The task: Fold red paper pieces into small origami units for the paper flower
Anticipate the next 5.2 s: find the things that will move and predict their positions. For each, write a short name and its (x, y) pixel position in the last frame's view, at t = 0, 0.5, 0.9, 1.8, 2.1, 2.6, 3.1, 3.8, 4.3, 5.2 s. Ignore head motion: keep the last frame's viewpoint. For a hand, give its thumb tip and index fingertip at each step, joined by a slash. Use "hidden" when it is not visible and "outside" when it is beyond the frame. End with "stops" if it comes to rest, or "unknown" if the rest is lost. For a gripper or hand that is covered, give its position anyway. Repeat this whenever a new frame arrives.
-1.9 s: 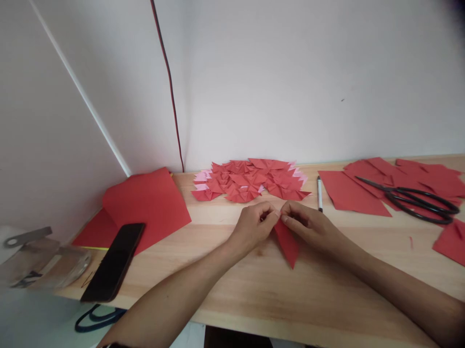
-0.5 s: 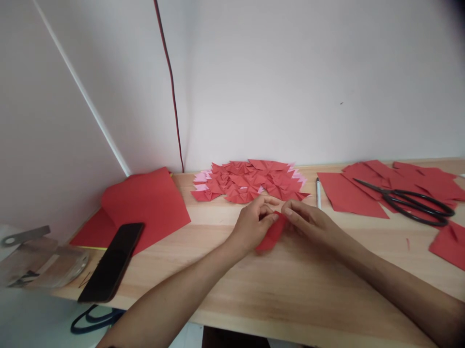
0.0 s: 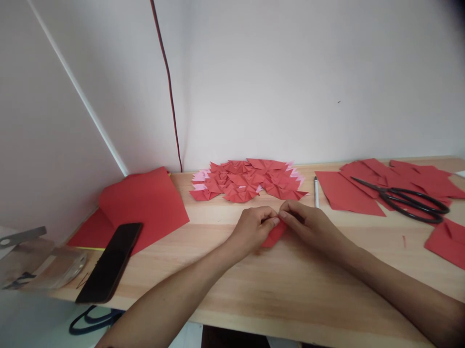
small folded red paper: (275, 234) (277, 235) (277, 233) (268, 238) (269, 240) (272, 236) (275, 236) (276, 233) (276, 235) (268, 225)
left hand: (280, 220)/(276, 229) (280, 221)/(273, 230) (282, 221)/(277, 229) (285, 223)/(279, 227) (288, 228)/(281, 232) (289, 223)/(282, 231) (288, 225)/(282, 238) (281, 222)/(279, 231) (285, 223)/(282, 231) (276, 213)/(275, 218)

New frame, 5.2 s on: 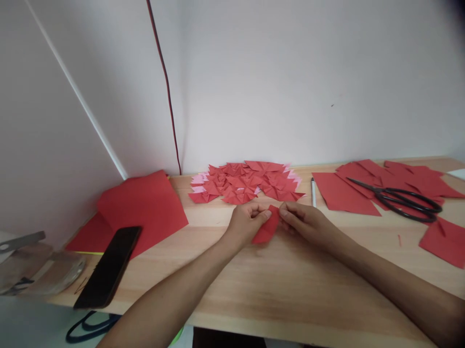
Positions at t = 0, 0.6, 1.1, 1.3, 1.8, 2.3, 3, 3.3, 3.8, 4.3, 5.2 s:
small folded red paper: (267, 226) (271, 230) (275, 239) (286, 237) (285, 235) (278, 221) (288, 231) (285, 226) (284, 230) (283, 227) (288, 230)
right hand: (281, 210)/(289, 226) (278, 211)/(283, 222) (277, 215)/(279, 224) (278, 214)/(281, 223) (278, 216)/(283, 227) (272, 221)/(278, 235) (275, 218)/(280, 238) (273, 220)/(278, 234) (273, 221)/(280, 236) (273, 221)/(280, 237) (277, 214)/(279, 231)

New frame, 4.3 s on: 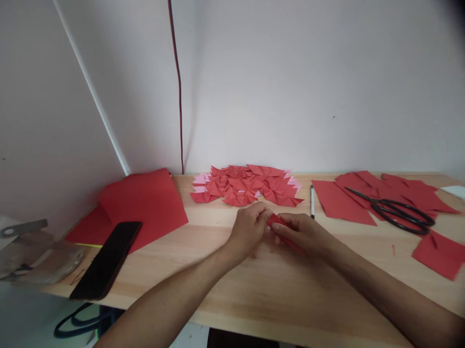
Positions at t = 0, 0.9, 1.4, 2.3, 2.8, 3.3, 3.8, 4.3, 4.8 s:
small folded red paper: (282, 230) (286, 233) (279, 220) (267, 237) (267, 245) (272, 240) (269, 212) (270, 210) (275, 208)
left hand: (271, 212)/(266, 225) (276, 215)/(269, 225) (277, 217)/(273, 224) (279, 224)/(273, 231) (287, 233)/(280, 241) (286, 227)/(283, 238) (268, 202)/(265, 210) (273, 207)/(271, 211) (281, 220)/(280, 215)
right hand: (272, 223)/(279, 240) (277, 218)/(278, 235) (275, 222)/(279, 234) (280, 220)/(286, 230) (278, 221)/(292, 234) (283, 214)/(290, 227) (286, 217)/(277, 206) (282, 219)/(279, 219) (280, 217)/(286, 222)

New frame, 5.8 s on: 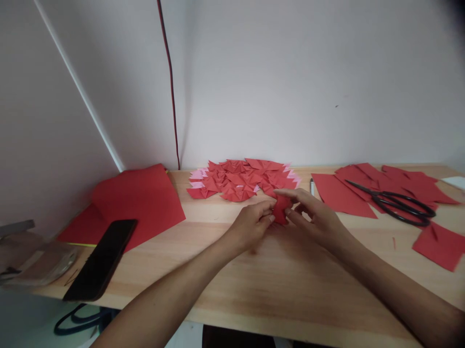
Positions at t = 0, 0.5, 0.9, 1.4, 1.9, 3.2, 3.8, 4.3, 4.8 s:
small folded red paper: (280, 208) (284, 208) (287, 205) (289, 207) (286, 208) (283, 212) (282, 212) (282, 215) (284, 224)
left hand: (275, 218)/(285, 218) (280, 217)/(290, 207) (281, 213)/(279, 203) (282, 215)/(280, 212) (280, 213)/(282, 206) (280, 218)/(281, 209) (274, 216)/(279, 215) (273, 211)/(276, 220) (273, 219)/(269, 229)
right hand: (289, 210)/(277, 192) (293, 201)/(281, 195) (293, 200)/(288, 202) (295, 200)/(288, 201) (291, 201)/(286, 199) (286, 204)/(290, 212) (285, 206)/(284, 211) (284, 208)/(285, 216) (282, 218)/(282, 224)

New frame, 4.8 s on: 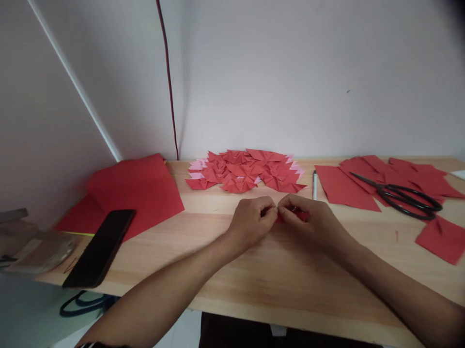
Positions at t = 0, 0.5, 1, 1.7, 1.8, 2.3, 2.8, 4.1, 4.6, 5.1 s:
small folded red paper: (285, 216) (282, 211) (284, 206) (282, 213) (284, 213) (281, 200) (282, 196) (274, 197) (279, 198) (278, 199)
left hand: (274, 211)/(269, 221) (275, 201)/(269, 216) (278, 205)/(272, 219) (275, 211)/(275, 217) (276, 212)/(276, 217) (266, 192)/(267, 197) (273, 195)/(272, 184) (277, 199)/(269, 190) (280, 201)/(277, 194) (279, 203)/(278, 196)
right hand: (283, 210)/(283, 216) (284, 202)/(289, 214) (286, 199)/(294, 212) (285, 203)/(289, 212) (286, 202)/(291, 211) (283, 207)/(281, 198) (284, 203)/(285, 202) (287, 203)/(287, 200) (288, 203)/(289, 200) (285, 204)/(285, 205)

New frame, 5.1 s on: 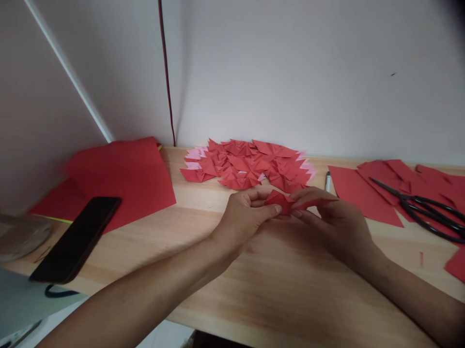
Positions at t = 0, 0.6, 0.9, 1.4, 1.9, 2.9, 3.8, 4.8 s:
left hand: (287, 209)/(285, 199) (286, 209)/(284, 200) (287, 211)/(284, 201) (288, 212)/(287, 202) (289, 215)/(288, 204) (291, 215)/(286, 207) (293, 214)/(289, 218) (291, 217)/(287, 220)
right hand: (293, 210)/(293, 210) (290, 206)/(290, 203) (291, 208)/(293, 202) (289, 208)/(290, 206) (291, 201)/(292, 205) (289, 201)/(289, 204) (291, 202)/(299, 224) (286, 209)/(295, 229)

